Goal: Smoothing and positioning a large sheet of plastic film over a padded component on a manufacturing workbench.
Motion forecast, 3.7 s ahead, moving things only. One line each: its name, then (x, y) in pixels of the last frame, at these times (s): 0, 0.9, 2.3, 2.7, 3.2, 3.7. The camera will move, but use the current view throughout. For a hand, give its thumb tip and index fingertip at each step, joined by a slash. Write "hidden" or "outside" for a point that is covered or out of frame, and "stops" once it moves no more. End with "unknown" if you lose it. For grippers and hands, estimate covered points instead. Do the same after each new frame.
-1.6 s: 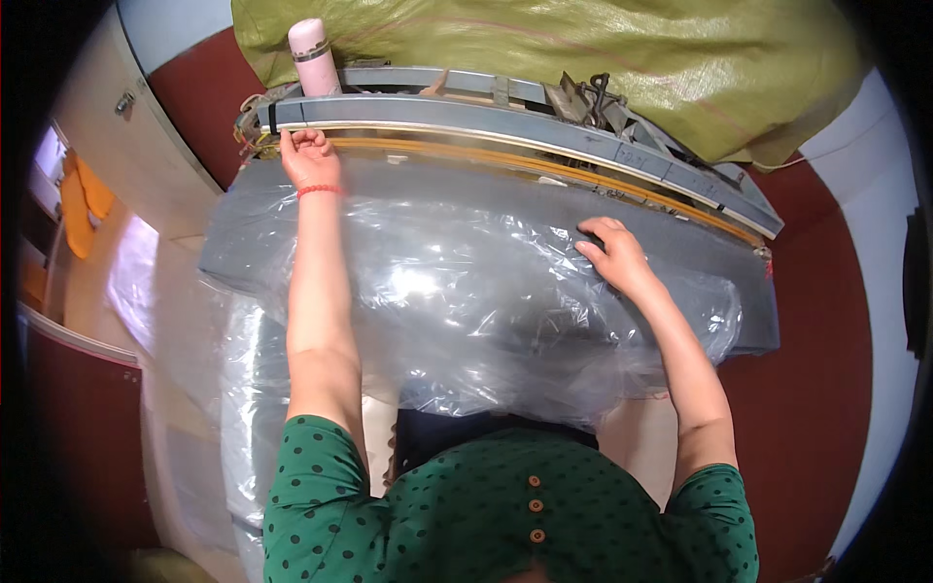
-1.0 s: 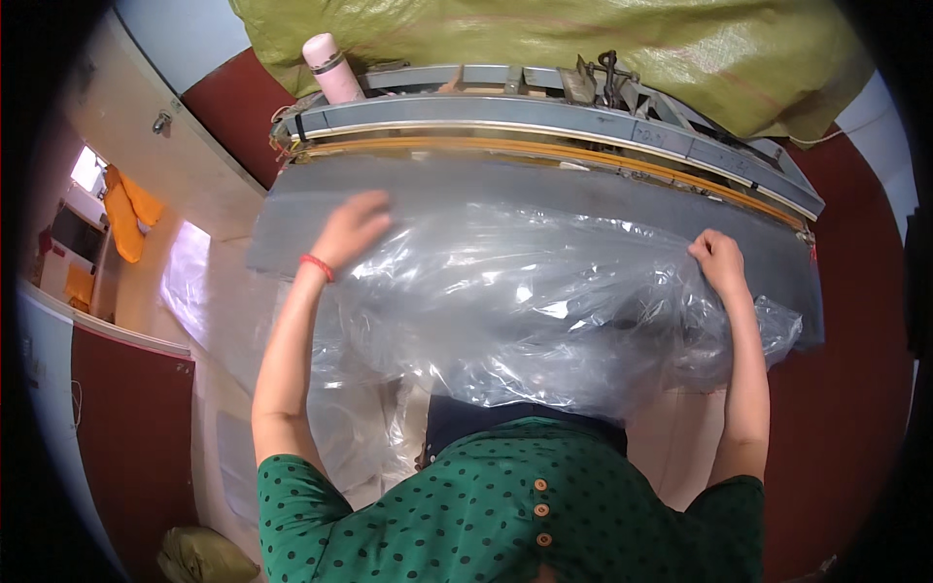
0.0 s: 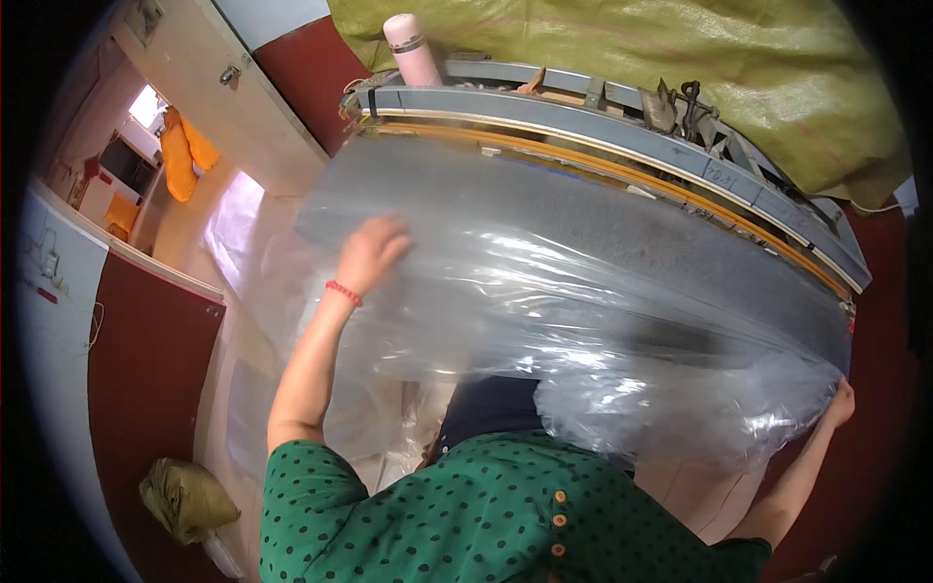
clear plastic film: (539, 313) (532, 280) (705, 340) (636, 357) (570, 318) (574, 308)
left hand: (402, 246)/(400, 220) (353, 205)/(337, 185) (758, 400)/(758, 410) (377, 295)/(402, 261) (199, 182)/(207, 170) (405, 205)/(396, 166)
right hand: (843, 379)/(842, 381) (835, 346)/(837, 351) (831, 328)/(830, 330) (830, 334)/(829, 335) stops

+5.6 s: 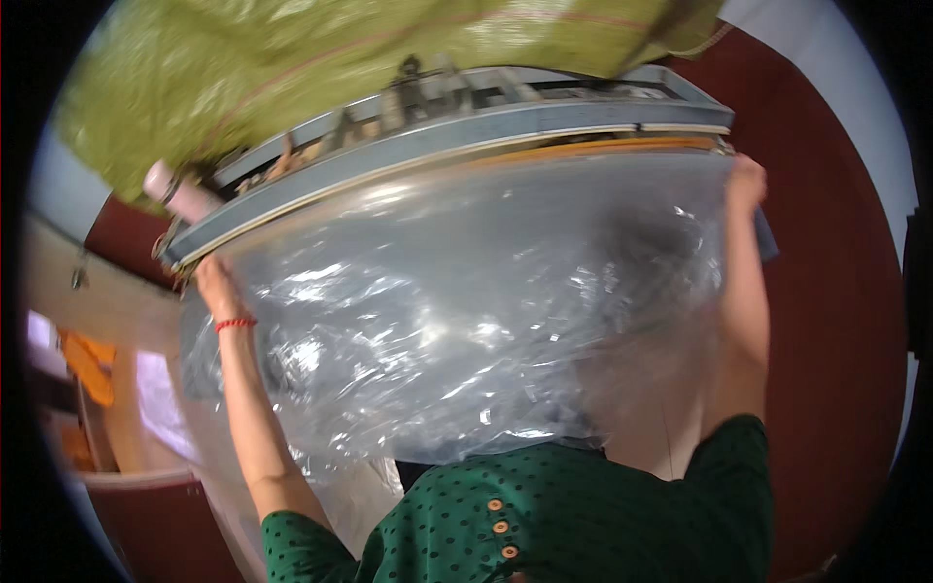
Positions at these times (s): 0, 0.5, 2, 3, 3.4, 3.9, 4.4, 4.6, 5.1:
clear plastic film: (474, 313) (472, 293) (401, 376) (465, 313) (529, 329) (532, 318) (508, 318) stops
left hand: (217, 254)/(223, 264) (214, 256)/(216, 264) (232, 355)/(225, 352) (208, 322)/(193, 306) (511, 320)/(511, 294) (407, 224)/(426, 212) (431, 294)/(430, 302) (422, 297)/(412, 307) (443, 249)/(421, 242)
right hand: (737, 155)/(737, 160) (671, 136)/(677, 141) (335, 292)/(341, 279) (746, 203)/(751, 206) (741, 201)/(747, 205) (742, 200)/(748, 205) (740, 198)/(745, 202) (739, 198)/(745, 202) (762, 204)/(762, 207)

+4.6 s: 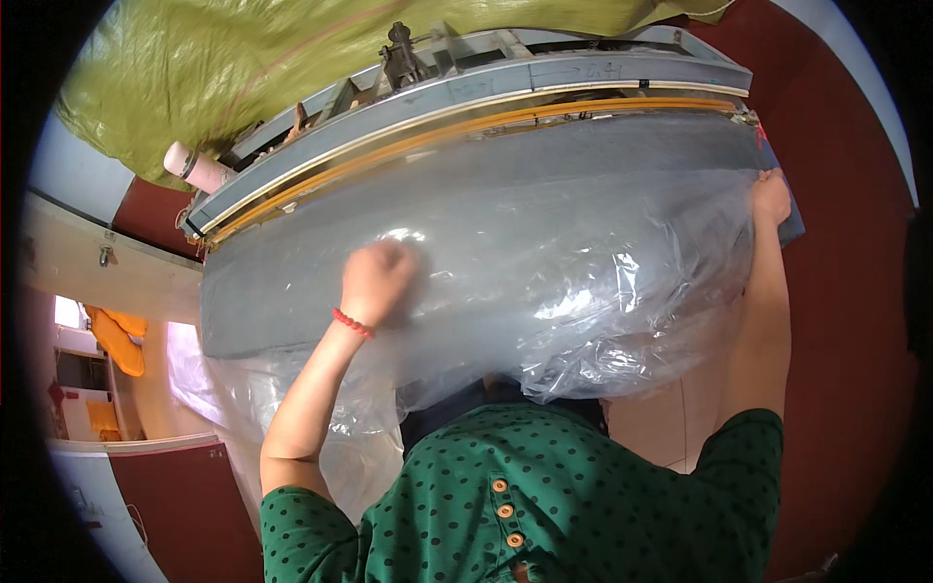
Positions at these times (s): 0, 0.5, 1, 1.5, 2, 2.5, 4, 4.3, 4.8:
clear plastic film: (510, 277) (517, 282) (509, 252) (470, 250) (464, 257) (472, 292) (416, 291) (452, 278) (530, 247)
left hand: (421, 252)/(412, 262) (445, 206)/(424, 200) (309, 189)/(320, 193) (273, 200)/(274, 208) (262, 216)/(272, 220) (357, 216)/(363, 224) (238, 279)/(220, 269) (235, 258)/(224, 253) (671, 324)/(675, 293)
right hand: (765, 172)/(772, 177) (789, 181)/(790, 185) (727, 119)/(728, 126) (637, 99)/(645, 106) (643, 103)/(645, 109) (665, 112)/(674, 99) (773, 172)/(780, 177) (770, 169)/(773, 169) (756, 161)/(760, 170)

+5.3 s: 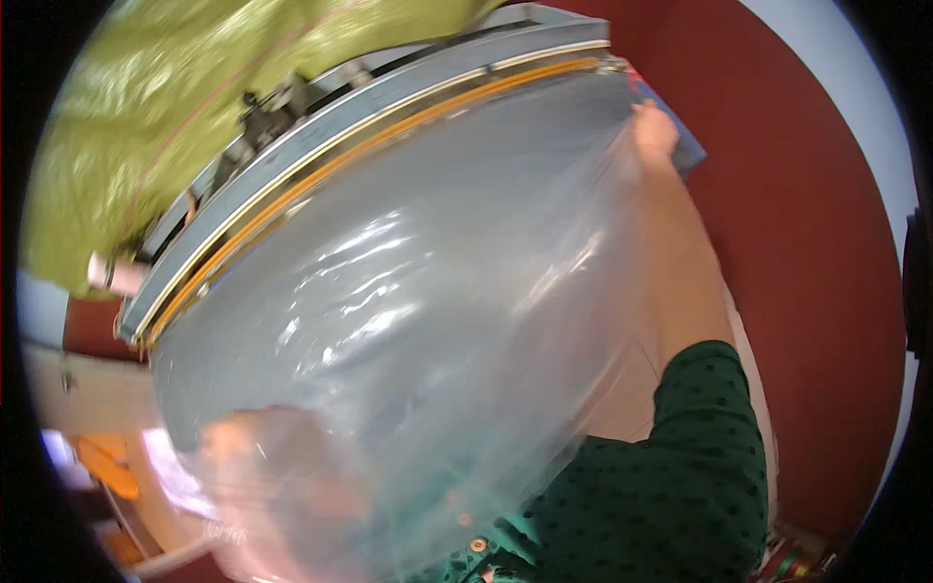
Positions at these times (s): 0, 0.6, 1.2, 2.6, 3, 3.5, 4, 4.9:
clear plastic film: (437, 335) (341, 349) (347, 335) (363, 297) (370, 284) (334, 299) (304, 348) (361, 331)
left hand: (496, 424)/(534, 413) (196, 470)/(203, 461) (234, 373)/(216, 341) (166, 329)/(174, 332) (161, 318)/(170, 322) (163, 323)/(165, 322) (173, 402)/(167, 399) (220, 432)/(219, 414)
right hand: (641, 107)/(647, 112) (652, 105)/(662, 111) (651, 105)/(661, 113) (592, 65)/(595, 72) (584, 66)/(589, 74) (556, 34)/(567, 36) (318, 219)/(330, 215) (621, 126)/(633, 131)

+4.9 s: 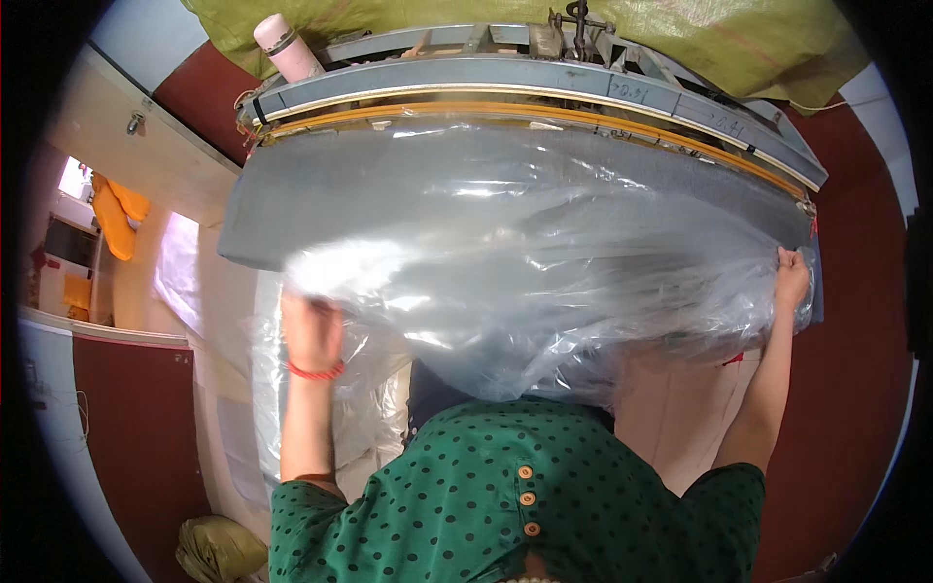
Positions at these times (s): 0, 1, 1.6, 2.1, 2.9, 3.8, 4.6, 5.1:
clear plastic film: (532, 270) (533, 281) (537, 281) (550, 279) (553, 287) (544, 245) (533, 237) (548, 265)
left hand: (311, 275)/(321, 255) (422, 235)/(417, 190) (406, 191)/(406, 190) (462, 146)/(452, 146) (470, 150)/(471, 130) (318, 122)/(320, 128) (295, 131)/(295, 131) (404, 172)/(412, 170)
right hand: (784, 248)/(788, 257) (794, 312)/(794, 323) (793, 313)/(793, 321) (795, 357)/(792, 365) (815, 354)/(811, 358) (750, 159)/(747, 164) (757, 166)/(753, 168) (754, 194)/(760, 183)

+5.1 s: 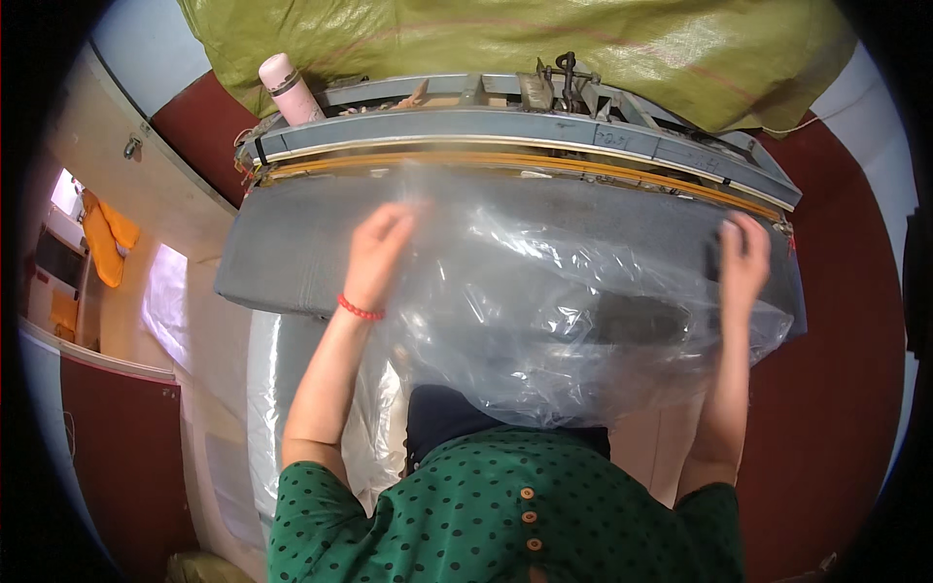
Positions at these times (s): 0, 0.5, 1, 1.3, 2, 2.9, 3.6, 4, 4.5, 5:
clear plastic film: (547, 306) (523, 326) (476, 315) (472, 301) (494, 291) (602, 326) (544, 316) (488, 307) (497, 311) (508, 306)
left hand: (413, 220)/(421, 218) (428, 264)/(427, 234) (197, 316)/(197, 317) (322, 287)/(315, 271) (268, 216)/(255, 208) (519, 343)/(524, 334) (383, 353)/(406, 332) (210, 214)/(209, 192) (357, 249)/(356, 213) (375, 223)/(370, 223)
right hand: (733, 228)/(738, 217) (504, 179)/(501, 180) (770, 212)/(768, 212) (798, 279)/(801, 277) (798, 284)/(801, 290) (781, 273)/(783, 281) (785, 275)/(787, 280) (783, 271)/(786, 278) (786, 273)/(788, 279) (801, 285)/(797, 289)

